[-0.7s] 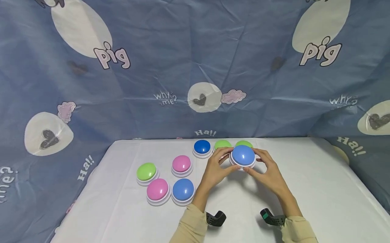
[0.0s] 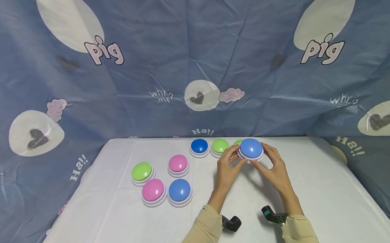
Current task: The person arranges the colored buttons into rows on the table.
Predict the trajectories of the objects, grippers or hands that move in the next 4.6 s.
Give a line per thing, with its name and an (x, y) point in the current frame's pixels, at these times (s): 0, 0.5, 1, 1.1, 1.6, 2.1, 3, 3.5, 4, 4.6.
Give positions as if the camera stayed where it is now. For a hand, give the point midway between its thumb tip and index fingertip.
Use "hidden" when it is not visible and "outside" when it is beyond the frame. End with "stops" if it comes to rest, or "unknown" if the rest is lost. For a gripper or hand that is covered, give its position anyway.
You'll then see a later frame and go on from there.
light blue button: (251, 150) (258, 149) (262, 149) stops
left hand: (239, 153) (248, 152) (252, 154) (252, 155) (253, 157) (255, 161) (257, 164) (259, 164) (259, 165) (259, 168)
right hand: (252, 153) (261, 153) (264, 153) (264, 153) stops

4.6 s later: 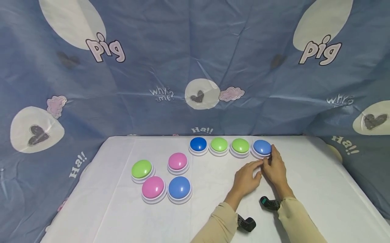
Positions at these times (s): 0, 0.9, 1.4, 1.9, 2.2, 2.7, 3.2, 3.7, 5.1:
light blue button: (179, 189) (179, 189) (179, 189) (179, 189) (179, 189) (179, 189) (180, 189) (180, 188) (189, 179)
left hand: (257, 166) (252, 177) (245, 186) (211, 171) (184, 164) (178, 179) (177, 188) (175, 188) (182, 179)
right hand: (266, 152) (266, 160) (253, 174) (234, 181) (215, 187) (188, 196) (183, 191) (181, 190) (190, 181)

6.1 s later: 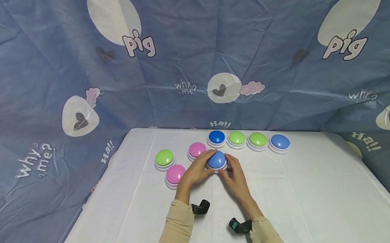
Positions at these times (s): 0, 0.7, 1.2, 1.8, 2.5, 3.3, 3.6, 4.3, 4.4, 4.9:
left hand: (211, 160) (211, 157) (211, 157) (212, 156) (212, 156) (212, 155) (212, 155) (211, 155) (210, 154) (200, 146)

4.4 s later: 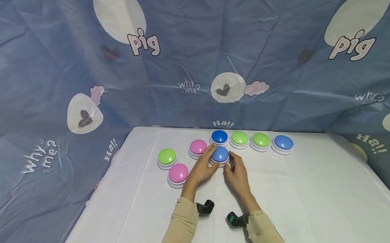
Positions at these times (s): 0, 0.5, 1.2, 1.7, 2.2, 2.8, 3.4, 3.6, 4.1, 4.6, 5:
pink button: (198, 148) (198, 148) (198, 148) (198, 148) (199, 148) (199, 148) (199, 145) (200, 145) (206, 142) (214, 143) (220, 145)
left hand: (213, 154) (203, 145) (190, 145) (191, 148) (191, 149) (191, 149) (191, 147) (192, 145) (198, 144) (206, 144) (212, 146)
right hand: (223, 158) (225, 156) (211, 152) (202, 149) (200, 150) (200, 151) (200, 148) (201, 146) (207, 144) (215, 145) (222, 146)

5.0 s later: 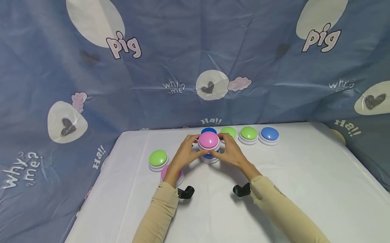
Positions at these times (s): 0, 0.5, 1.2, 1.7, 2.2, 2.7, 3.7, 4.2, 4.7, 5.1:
pink button: (208, 142) (217, 141) (226, 144) (230, 146) (232, 148) stops
left hand: (202, 144) (208, 143) (217, 145) (221, 148) (224, 150) stops
right hand: (211, 143) (217, 144) (226, 146) (231, 148) (233, 149) stops

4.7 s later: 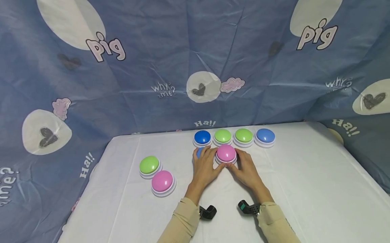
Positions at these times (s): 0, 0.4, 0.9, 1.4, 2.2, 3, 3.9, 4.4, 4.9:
left hand: (219, 156) (217, 155) (216, 155) (210, 151) (183, 157) (161, 180) (161, 185) (160, 184) (160, 181)
right hand: (227, 156) (227, 156) (227, 156) (228, 156) (200, 175) (179, 184) (165, 183) (166, 182) (168, 180)

